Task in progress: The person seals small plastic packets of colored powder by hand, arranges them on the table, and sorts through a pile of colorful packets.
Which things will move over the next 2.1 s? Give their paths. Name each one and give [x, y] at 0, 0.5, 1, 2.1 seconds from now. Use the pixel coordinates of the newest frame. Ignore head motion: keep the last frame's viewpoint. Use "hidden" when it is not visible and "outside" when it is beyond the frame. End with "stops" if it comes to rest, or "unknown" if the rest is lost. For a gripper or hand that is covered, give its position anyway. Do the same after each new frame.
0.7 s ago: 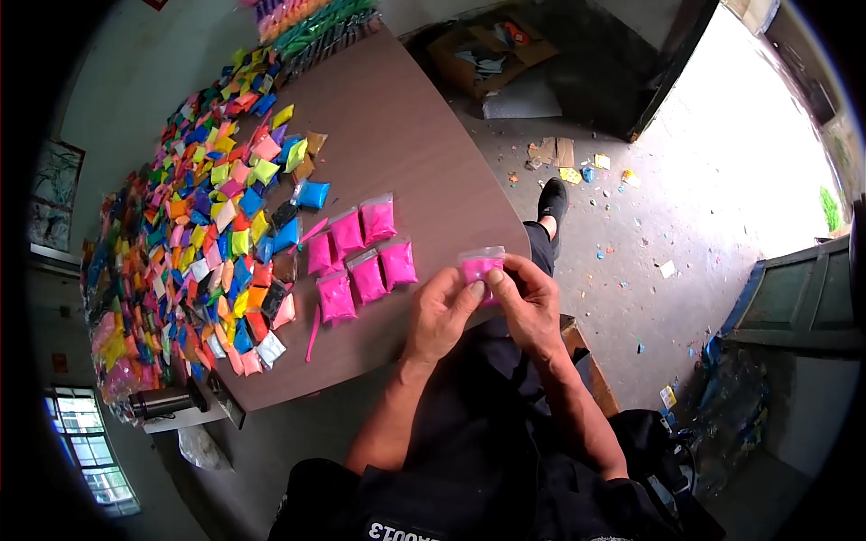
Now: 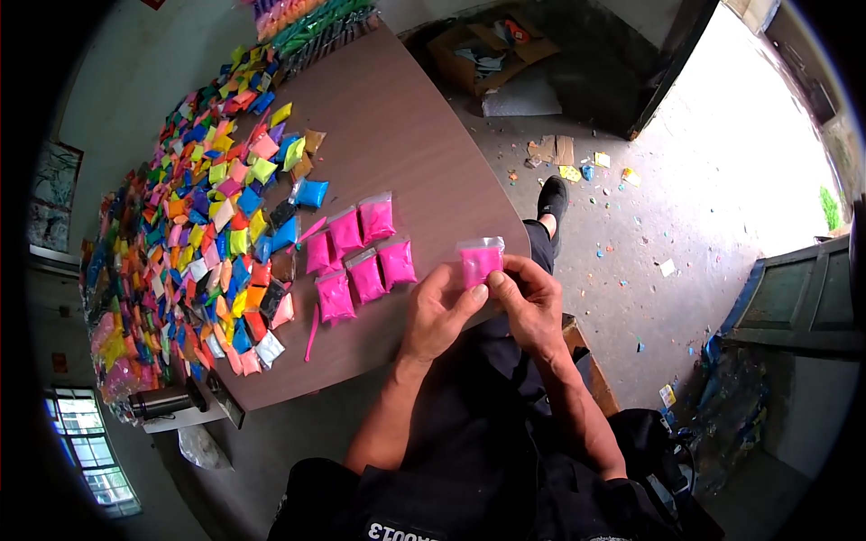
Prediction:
small plastic packet of pink powder: [480, 264] [482, 268] [482, 276] [480, 299]

